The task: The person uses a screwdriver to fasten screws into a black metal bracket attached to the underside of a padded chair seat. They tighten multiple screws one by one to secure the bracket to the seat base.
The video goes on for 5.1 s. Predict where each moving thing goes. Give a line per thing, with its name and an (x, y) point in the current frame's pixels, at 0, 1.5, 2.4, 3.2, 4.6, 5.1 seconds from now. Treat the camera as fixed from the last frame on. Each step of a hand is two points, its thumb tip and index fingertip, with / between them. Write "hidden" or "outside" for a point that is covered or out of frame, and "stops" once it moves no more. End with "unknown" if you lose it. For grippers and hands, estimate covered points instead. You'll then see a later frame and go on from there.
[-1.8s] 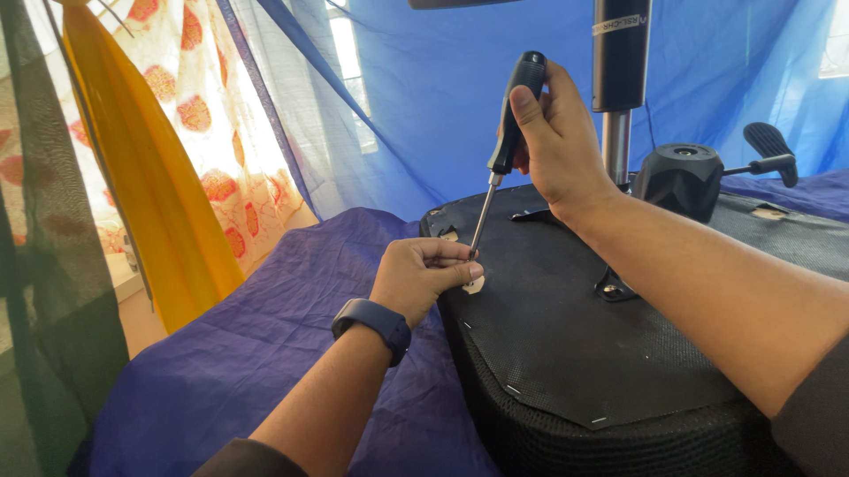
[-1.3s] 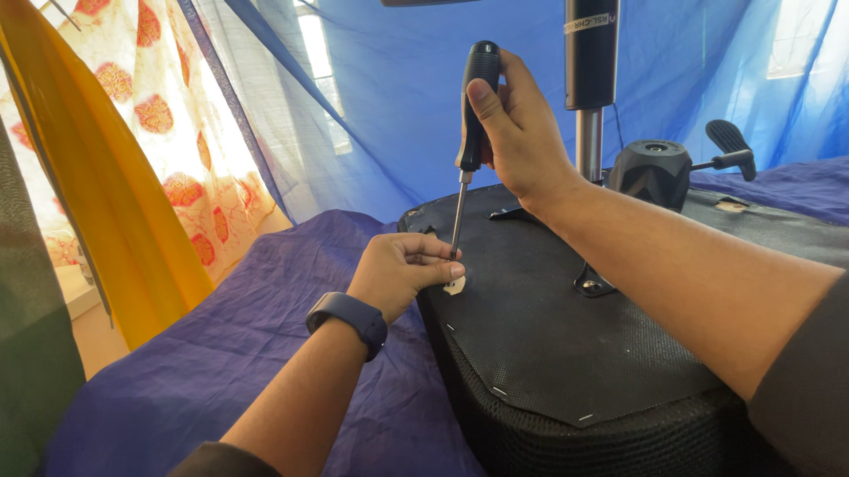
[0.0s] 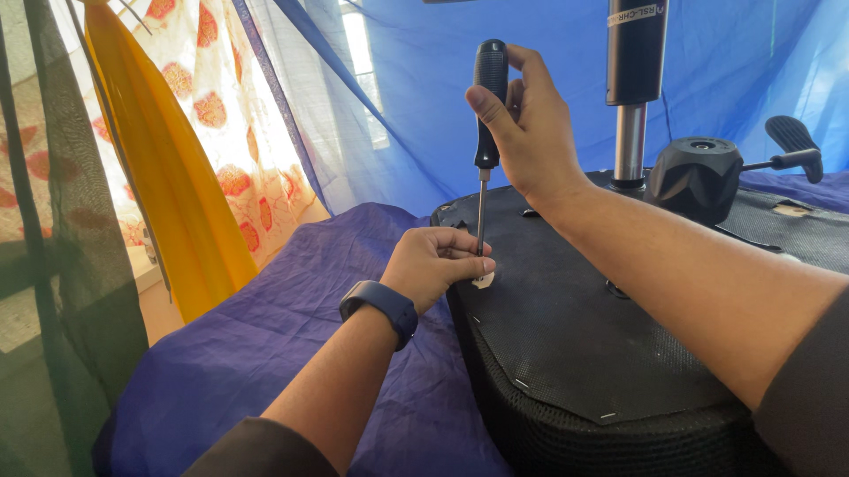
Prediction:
black-handled screwdriver: (486, 155) (481, 150) (465, 157) (471, 152) (455, 149) (472, 147)
left hand: (489, 264)/(485, 251) (484, 232)/(480, 224) (479, 224)/(480, 218) (482, 224)/(489, 218) (479, 230)/(470, 221) (482, 232)/(478, 226)
right hand: (466, 95)/(489, 62) (461, 153)/(464, 140) (468, 149)/(450, 146) (474, 154)/(455, 151) (451, 161)/(458, 144) (457, 154)/(461, 149)

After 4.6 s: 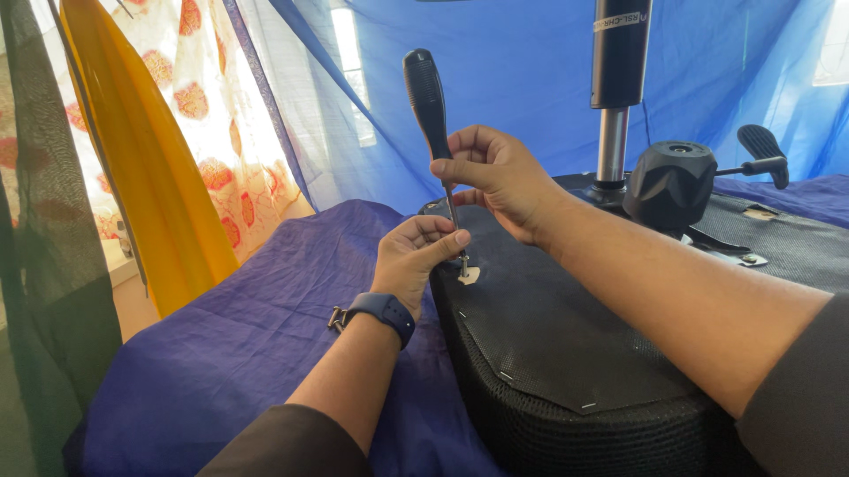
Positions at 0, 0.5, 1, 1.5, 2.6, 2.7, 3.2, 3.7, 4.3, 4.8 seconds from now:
black-handled screwdriver: (440, 154) (457, 152) (454, 153) (447, 157) (455, 159) (451, 157) (463, 155) (460, 157) (455, 159) (445, 157)
right hand: (436, 165)/(444, 149) (442, 158)/(446, 153) (442, 157)/(437, 154) (449, 158)/(441, 151) (445, 169)/(435, 152) (443, 169)/(433, 153) (446, 163)/(453, 153) (452, 156)/(444, 151) (453, 147)/(438, 147) (439, 162)/(436, 156)

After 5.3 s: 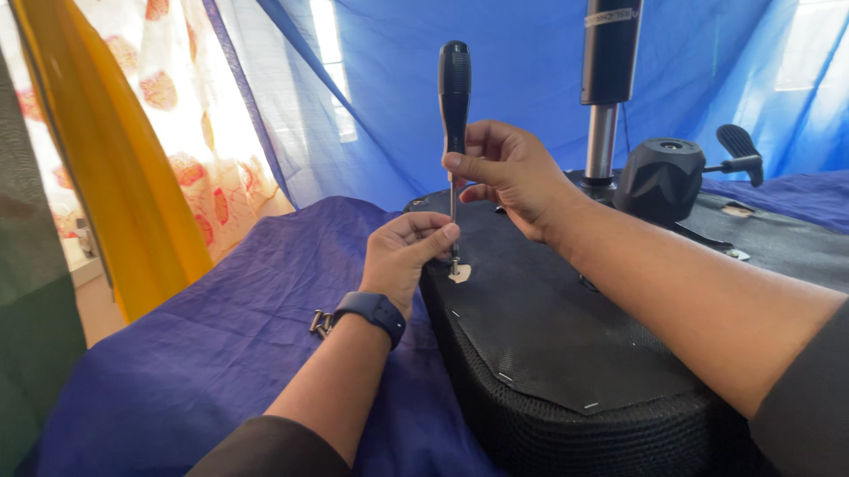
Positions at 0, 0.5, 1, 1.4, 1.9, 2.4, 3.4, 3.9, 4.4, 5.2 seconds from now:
right hand: (447, 155)/(448, 144) (451, 155)/(438, 147) (454, 154)/(439, 149) (433, 165)/(436, 153) (442, 149)/(434, 148) (441, 153)/(440, 147) (436, 166)/(442, 146) (447, 149)/(433, 149) (449, 148)/(431, 148) (448, 151)/(432, 138)

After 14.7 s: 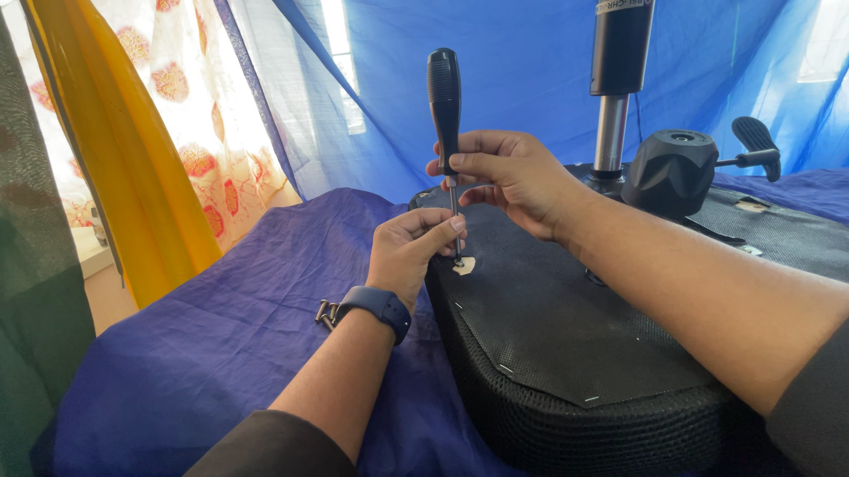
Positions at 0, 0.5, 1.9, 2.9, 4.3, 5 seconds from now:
black-handled screwdriver: (450, 156) (451, 155) (451, 156) (442, 158) (464, 154) (476, 153)
silver screw: hidden hidden hidden hidden (351, 322) (356, 288)
left hand: (459, 218)/(461, 219) (465, 224)/(458, 215) (462, 220)/(467, 215) (462, 215)/(463, 215) (354, 274)/(347, 270) (353, 290)/(364, 267)
right hand: (455, 159)/(442, 153) (450, 156)/(447, 147) (457, 150)/(438, 150) (445, 168)/(444, 148) (456, 154)/(458, 157) (465, 147)/(475, 156)

